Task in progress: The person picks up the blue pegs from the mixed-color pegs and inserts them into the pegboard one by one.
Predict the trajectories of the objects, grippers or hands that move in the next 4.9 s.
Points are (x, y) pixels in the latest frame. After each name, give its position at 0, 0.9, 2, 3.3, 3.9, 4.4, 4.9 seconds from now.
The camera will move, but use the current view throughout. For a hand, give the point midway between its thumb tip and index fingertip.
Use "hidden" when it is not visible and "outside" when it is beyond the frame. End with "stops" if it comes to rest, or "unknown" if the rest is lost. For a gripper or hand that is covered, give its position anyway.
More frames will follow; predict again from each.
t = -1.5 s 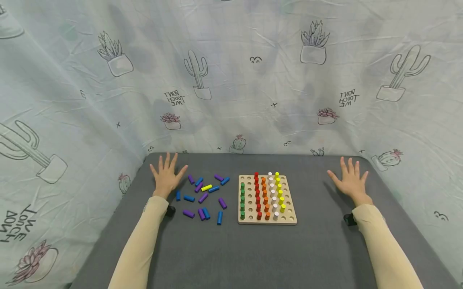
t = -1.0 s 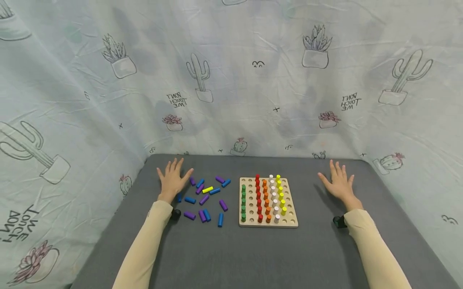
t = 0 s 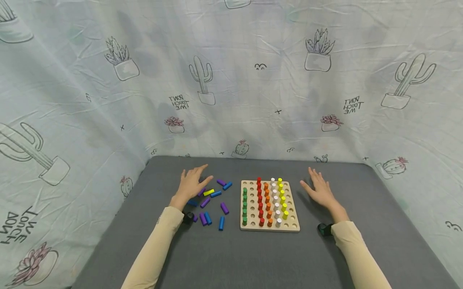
blue peg: (227, 185) (227, 185) (229, 184) (233, 186) (237, 182) (239, 179) (242, 178)
left hand: (207, 172) (222, 179) (228, 185) (231, 186) (235, 183) (238, 182) (241, 179)

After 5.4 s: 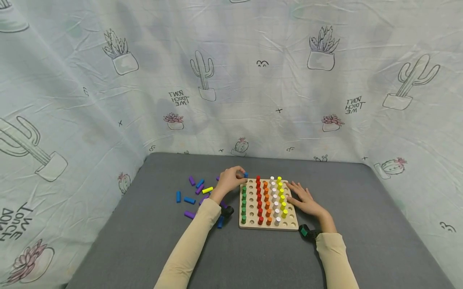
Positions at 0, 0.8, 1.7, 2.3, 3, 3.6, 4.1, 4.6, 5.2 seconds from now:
left hand: (244, 177) (249, 179) (250, 179) (250, 179) (249, 180) (246, 180) (242, 182) (236, 188) (231, 195)

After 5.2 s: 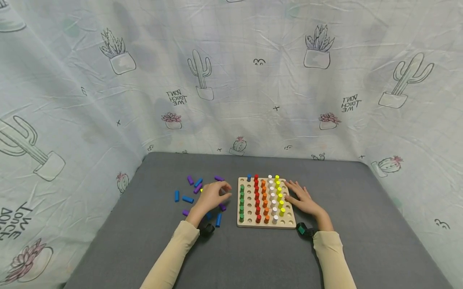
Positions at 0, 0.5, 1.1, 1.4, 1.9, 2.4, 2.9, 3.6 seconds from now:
left hand: (229, 194) (226, 199) (224, 206) (223, 210) (221, 216) (220, 220) (221, 221) (226, 218)

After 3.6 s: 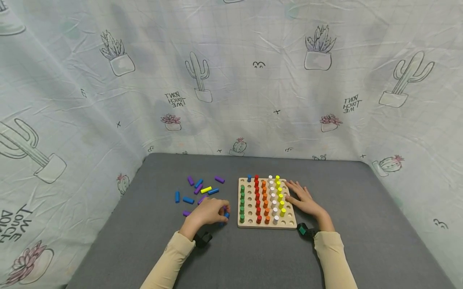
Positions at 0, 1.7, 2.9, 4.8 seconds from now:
blue peg: (226, 217) (240, 193) (247, 182) (249, 182)
left hand: (226, 219) (239, 196) (248, 184) (250, 184)

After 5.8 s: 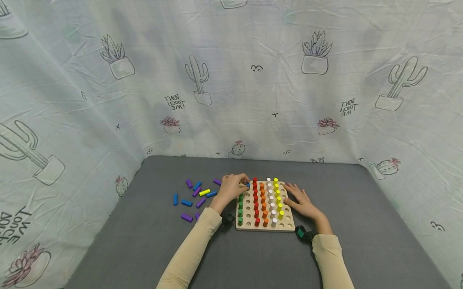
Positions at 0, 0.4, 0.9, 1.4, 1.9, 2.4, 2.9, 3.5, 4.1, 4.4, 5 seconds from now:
blue peg: (212, 194) (212, 194) (212, 194) (212, 194) (212, 194) (212, 194) (213, 194) (215, 195) (218, 194) (224, 193) (234, 193)
left hand: (247, 186) (243, 186) (237, 188) (229, 193) (221, 197) (215, 196) (213, 196) (215, 197) (219, 196) (223, 194) (233, 194)

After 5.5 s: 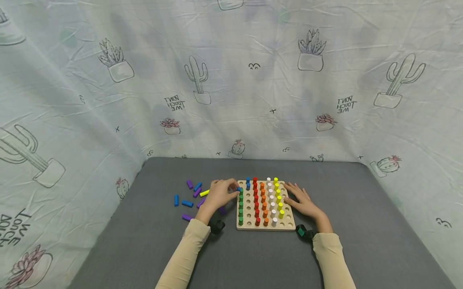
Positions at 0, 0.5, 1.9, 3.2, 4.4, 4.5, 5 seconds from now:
blue peg: (239, 189) (241, 186) (248, 189) (248, 192) stops
left hand: (237, 192) (240, 189) (247, 191) (248, 194) (240, 191) (239, 192) (231, 194)

